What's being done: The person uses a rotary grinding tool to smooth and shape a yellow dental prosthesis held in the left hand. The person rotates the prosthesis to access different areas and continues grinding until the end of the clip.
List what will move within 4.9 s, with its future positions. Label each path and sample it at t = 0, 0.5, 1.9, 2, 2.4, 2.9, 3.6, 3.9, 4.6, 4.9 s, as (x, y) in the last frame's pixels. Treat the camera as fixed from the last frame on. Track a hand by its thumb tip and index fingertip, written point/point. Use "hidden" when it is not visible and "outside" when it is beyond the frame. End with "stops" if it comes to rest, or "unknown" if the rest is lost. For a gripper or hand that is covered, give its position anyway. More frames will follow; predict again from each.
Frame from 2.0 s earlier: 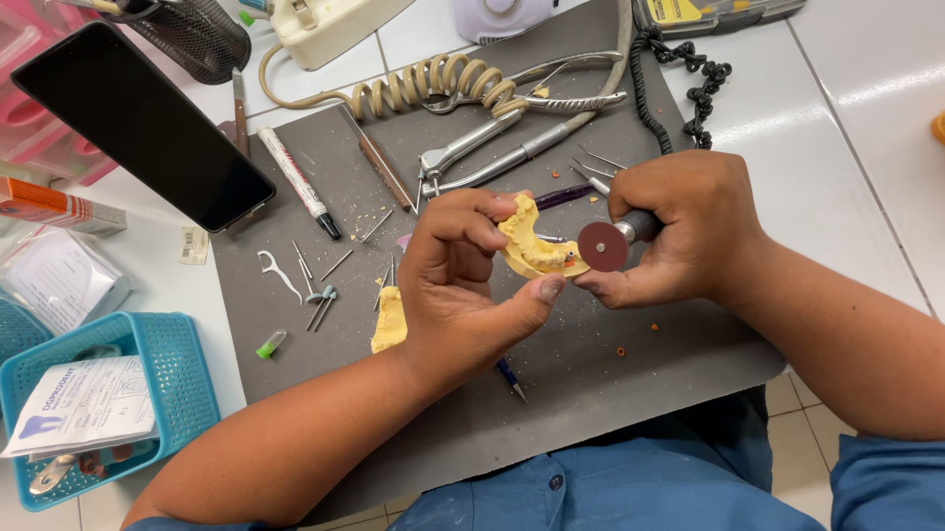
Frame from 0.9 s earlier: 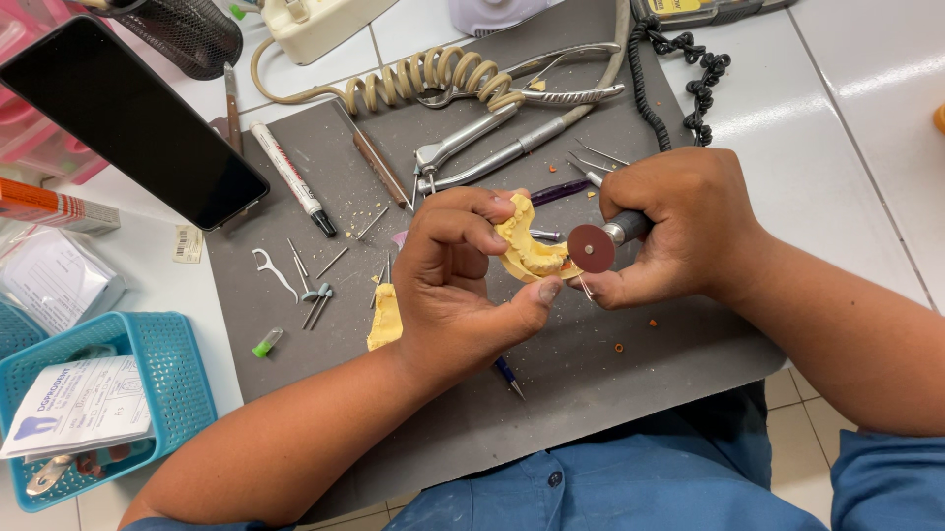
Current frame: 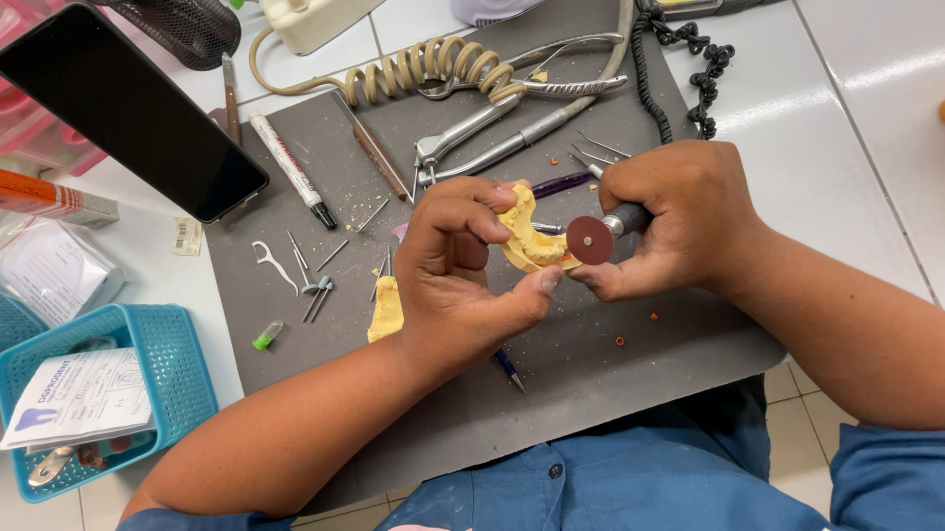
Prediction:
yellow dental model: (529, 237) (418, 377) (372, 366) (377, 378) (389, 400) (373, 367) (299, 393) (287, 377) (308, 367) (318, 378)
rotary grinder with red disc: (613, 226) (541, 344) (509, 329) (515, 338) (526, 355) (505, 335) (453, 347) (435, 332) (454, 333) (462, 342)
left hand: (547, 282)/(496, 243) (447, 424)/(368, 385) (401, 415)/(320, 373) (406, 426)/(324, 384) (420, 450)/(336, 404) (405, 416)/(327, 369) (322, 431)/(248, 381) (304, 407)/(243, 355) (338, 415)/(262, 361) (349, 429)/(272, 374)
right hand: (575, 272)/(633, 218) (497, 398)/(566, 336) (457, 392)/(534, 320) (462, 394)/(539, 322) (486, 406)/(560, 334) (461, 397)/(533, 323) (399, 411)/(470, 333) (384, 413)/(468, 324) (407, 410)/(486, 323) (415, 415)/(492, 327)

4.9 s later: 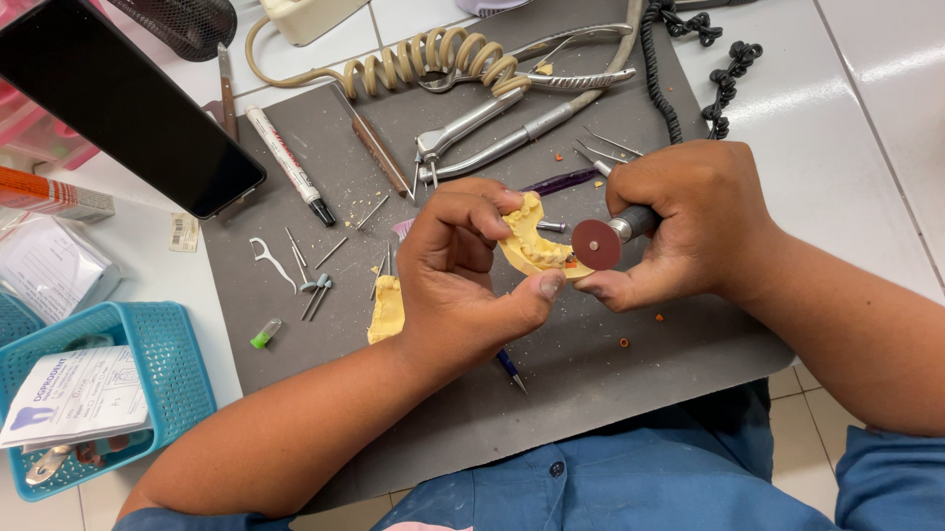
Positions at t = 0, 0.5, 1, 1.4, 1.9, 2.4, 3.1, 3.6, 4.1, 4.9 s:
yellow dental model: (530, 243) (522, 252) (520, 276) (493, 299) (467, 344) (474, 337) (443, 371) (433, 388) stops
rotary grinder with red disc: (619, 230) (613, 236) (611, 259) (600, 273) (587, 308) (592, 304) (568, 336) (561, 346) (557, 344) (552, 349)
left hand: (548, 282)/(499, 239) (542, 293)/(489, 252) (541, 318)/(487, 270) (517, 342)/(455, 294) (495, 388)/(425, 337) (499, 381)/(429, 333) (470, 417)/(401, 365) (462, 431)/(387, 380) stops
right hand: (579, 286)/(641, 220) (574, 295)/(636, 232) (573, 315)/(633, 252) (559, 331)/(622, 270) (545, 373)/(615, 302) (546, 363)/(619, 295) (515, 404)/(598, 330) (513, 410)/(589, 340) (508, 408)/(585, 340) (506, 410)/(576, 343)

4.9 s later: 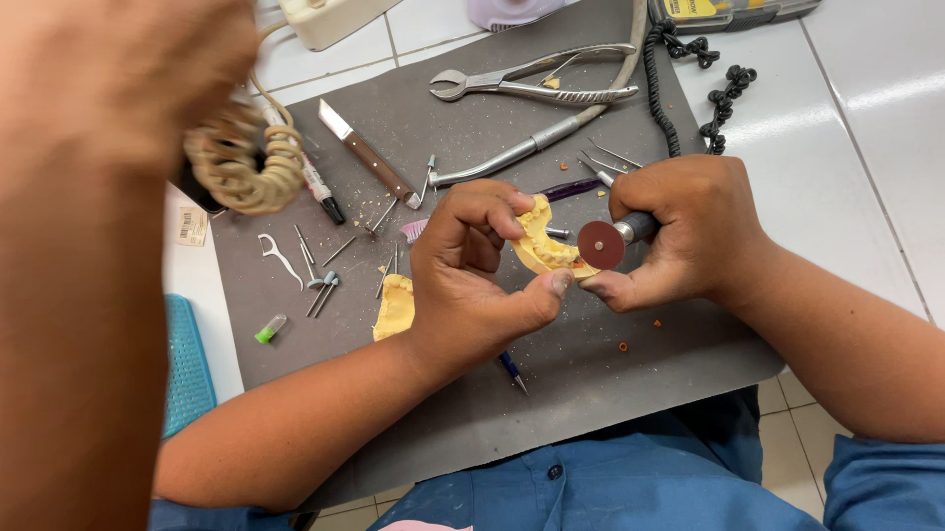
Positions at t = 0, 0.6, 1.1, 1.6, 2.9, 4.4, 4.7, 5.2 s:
yellow dental model: (539, 245) (531, 246) (530, 241) (531, 232) (534, 240) (582, 284) (574, 286) (587, 290)
rotary grinder with red disc: (623, 233) (617, 232) (616, 227) (615, 220) (624, 224) (676, 267) (670, 267) (678, 273)
left hand: (556, 281)/(509, 238) (550, 282)/(502, 239) (546, 278)/(498, 234) (548, 271)/(503, 224) (554, 275)/(505, 232) (587, 318)/(545, 256) (594, 332)/(537, 270) (610, 343)/(551, 286)
right hand: (585, 283)/(641, 229) (578, 281)/(636, 228) (582, 278)/(639, 226) (579, 272)/(636, 219) (582, 277)/(641, 225) (616, 336)/(686, 264) (614, 331)/(687, 263) (622, 329)/(698, 263)

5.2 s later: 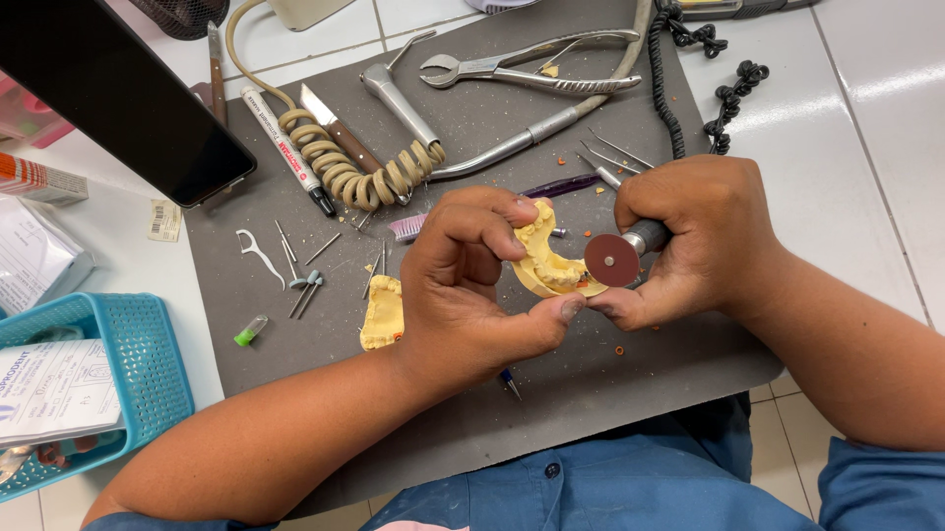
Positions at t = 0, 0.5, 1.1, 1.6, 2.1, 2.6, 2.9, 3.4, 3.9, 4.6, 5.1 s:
yellow dental model: (543, 260) (538, 259) (551, 259) (561, 252) (570, 244) (582, 236) (585, 232) (600, 226) (609, 219) (618, 212) (629, 207)
rotary grinder with red disc: (633, 245) (628, 246) (639, 244) (644, 238) (654, 230) (662, 224) (664, 221) (680, 213) (684, 206) (692, 200) (699, 194)
right hand: (581, 298)/(652, 235) (582, 303)/(646, 245) (595, 295)/(661, 236) (598, 288)/(661, 233) (607, 284)/(669, 227) (614, 275)/(677, 222) (620, 270)/(678, 218) (632, 267)/(689, 214) (639, 258)/(698, 206) (653, 248)/(705, 197) (661, 243)/(711, 195)

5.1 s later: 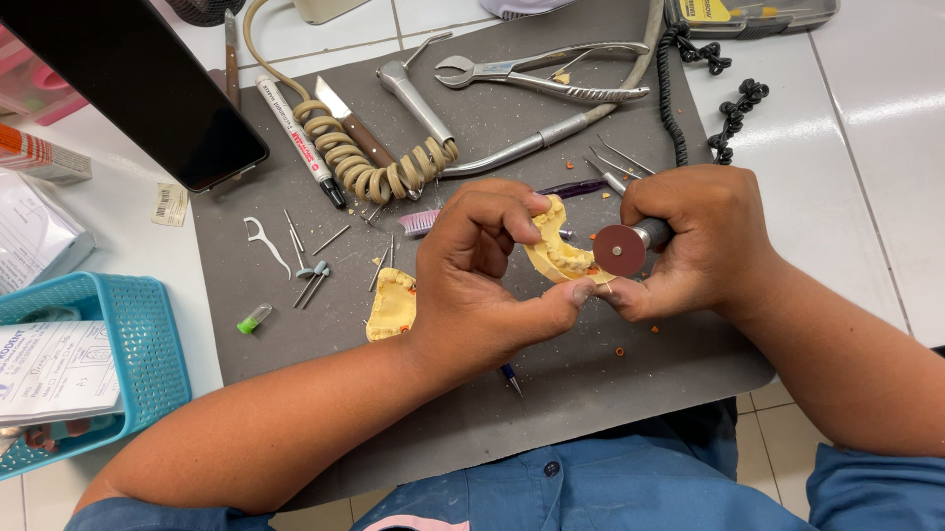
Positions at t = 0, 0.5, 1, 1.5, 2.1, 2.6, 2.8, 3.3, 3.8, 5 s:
yellow dental model: (555, 251) (582, 234) (627, 225) (625, 231) (634, 235) (639, 237) (641, 237) (645, 234) (641, 236) (691, 211)
rotary grinder with red disc: (641, 237) (673, 219) (693, 223) (683, 231) (689, 236) (692, 241) (695, 238) (697, 235) (693, 237) (739, 212)
left hand: (577, 292)/(527, 245) (578, 254)/(556, 194) (622, 277)/(606, 189) (619, 286)/(603, 201) (629, 290)/(613, 207) unknown
right hand: (597, 289)/(655, 239) (609, 278)/(670, 222) (629, 287)/(693, 221) (626, 291)/(689, 225) (628, 293)/(694, 229) (634, 296)/(694, 230) (636, 293)/(698, 230) (639, 286)/(701, 226) (641, 287)/(697, 226) (681, 260)/(738, 210)

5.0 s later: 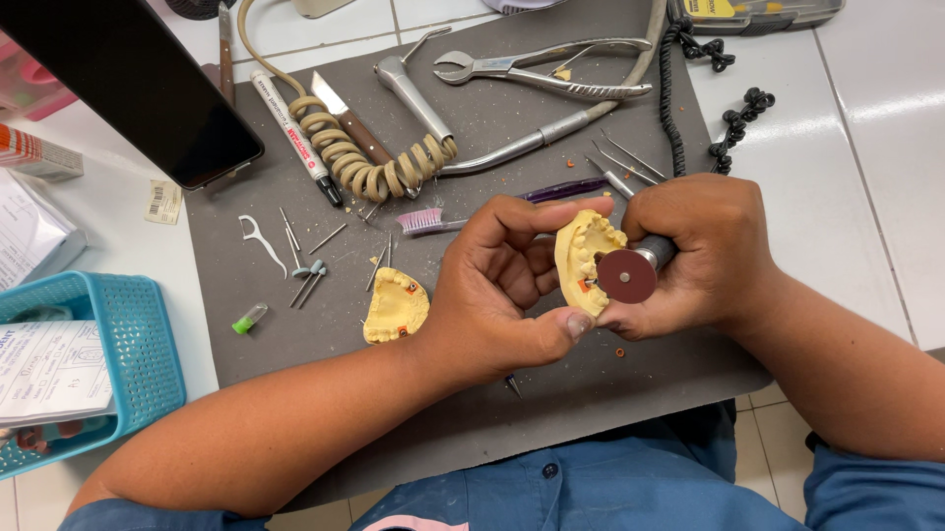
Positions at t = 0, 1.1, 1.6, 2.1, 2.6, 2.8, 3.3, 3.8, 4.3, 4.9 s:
yellow dental model: (583, 261) (583, 261) (595, 251) (606, 243) (617, 236) (622, 228) (635, 228) stops
rotary grinder with red disc: (647, 258) (644, 260) (654, 250) (666, 241) (672, 237) (681, 226) (695, 222) (698, 231) stops
right hand: (585, 306)/(650, 254) (589, 311)/(646, 248) (595, 303)/(652, 241) (608, 293)/(660, 233) (615, 280)/(669, 228) (622, 281)/(683, 224) (640, 280)/(698, 220) stops

